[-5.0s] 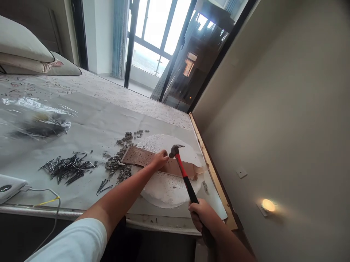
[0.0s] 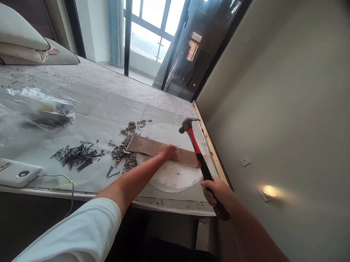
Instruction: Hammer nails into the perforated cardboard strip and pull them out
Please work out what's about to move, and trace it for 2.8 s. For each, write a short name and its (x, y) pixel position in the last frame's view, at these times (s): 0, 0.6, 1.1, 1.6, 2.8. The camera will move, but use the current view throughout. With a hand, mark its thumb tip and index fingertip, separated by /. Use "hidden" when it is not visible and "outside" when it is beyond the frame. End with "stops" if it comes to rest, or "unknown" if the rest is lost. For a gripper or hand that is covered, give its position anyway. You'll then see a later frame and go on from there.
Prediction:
claw hammer with red and black handle: (201, 160) (195, 168) (202, 160) (192, 171) (192, 169)
left hand: (177, 150)/(174, 154) (176, 149)/(174, 153) (176, 149)/(173, 153) (175, 149)/(173, 153) (168, 144)/(170, 144)
right hand: (200, 186)/(202, 186) (200, 192)/(203, 190) (201, 188)/(203, 186) (198, 193)/(201, 190) (195, 194)/(197, 192)

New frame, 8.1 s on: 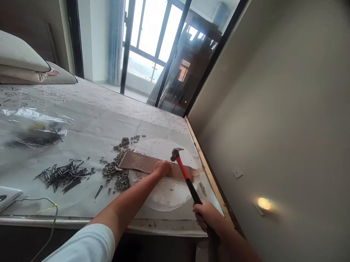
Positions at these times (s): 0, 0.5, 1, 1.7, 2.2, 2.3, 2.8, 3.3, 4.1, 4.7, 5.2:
claw hammer with red and black handle: (190, 184) (187, 187) (187, 200) (189, 213) (190, 210) (191, 209) (193, 207) (188, 200) (201, 193) (200, 178) (195, 179)
dark metal nail: (99, 191) (99, 191) (99, 191) (95, 194) (103, 187) (105, 186) (129, 170) (170, 160) (175, 163) stops
right hand: (193, 210)/(196, 208) (190, 213)/(193, 211) (189, 231)/(191, 233) (190, 237)/(190, 242) (184, 228)/(189, 236) (185, 228)/(191, 236) (185, 230)/(198, 246) (185, 230)/(186, 235) (200, 219)/(203, 224) (201, 206)/(203, 207) (197, 204)/(199, 202)

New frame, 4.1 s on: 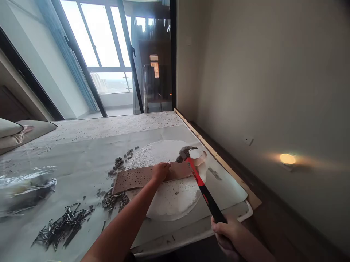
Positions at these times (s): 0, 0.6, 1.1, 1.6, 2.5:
claw hammer with red and black handle: (204, 191) (194, 175) (190, 179) (188, 180) (190, 183)
right hand: (211, 225)/(217, 228) (205, 210)/(208, 209) (200, 208)/(203, 204) (201, 214)/(203, 209) (203, 215)/(204, 212)

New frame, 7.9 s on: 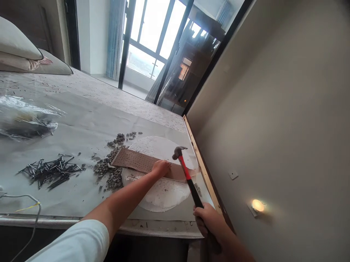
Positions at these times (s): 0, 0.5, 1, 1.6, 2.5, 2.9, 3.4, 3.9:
claw hammer with red and black handle: (191, 186) (193, 180) (185, 188) (186, 188) (181, 188) (175, 187) (169, 185) (179, 187)
right hand: (194, 212)/(196, 211) (194, 211)/(196, 210) (188, 217)/(191, 214) (189, 214)/(196, 214) (180, 217)/(184, 217) (175, 217)/(180, 217) (170, 212)/(175, 209) (178, 216)/(182, 216)

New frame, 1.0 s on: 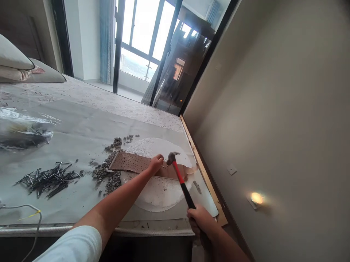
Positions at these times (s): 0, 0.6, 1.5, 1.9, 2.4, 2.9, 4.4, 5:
claw hammer with red and black handle: (184, 188) (184, 188) (180, 188) (174, 188) (168, 187) (178, 187) (99, 203) (102, 199)
left hand: (162, 160)/(164, 161) (151, 188)/(157, 181) (150, 186)/(156, 179) (150, 187)/(155, 180) (150, 187)/(155, 182) (151, 186)/(155, 182) (143, 191)/(150, 186) (156, 179)/(160, 176)
right hand: (188, 216)/(191, 213) (189, 213)/(195, 213) (179, 217)/(183, 216) (175, 217)/(179, 216) (170, 213)/(174, 209) (177, 216)/(182, 215) (132, 214)/(127, 216) (169, 169)/(168, 170)

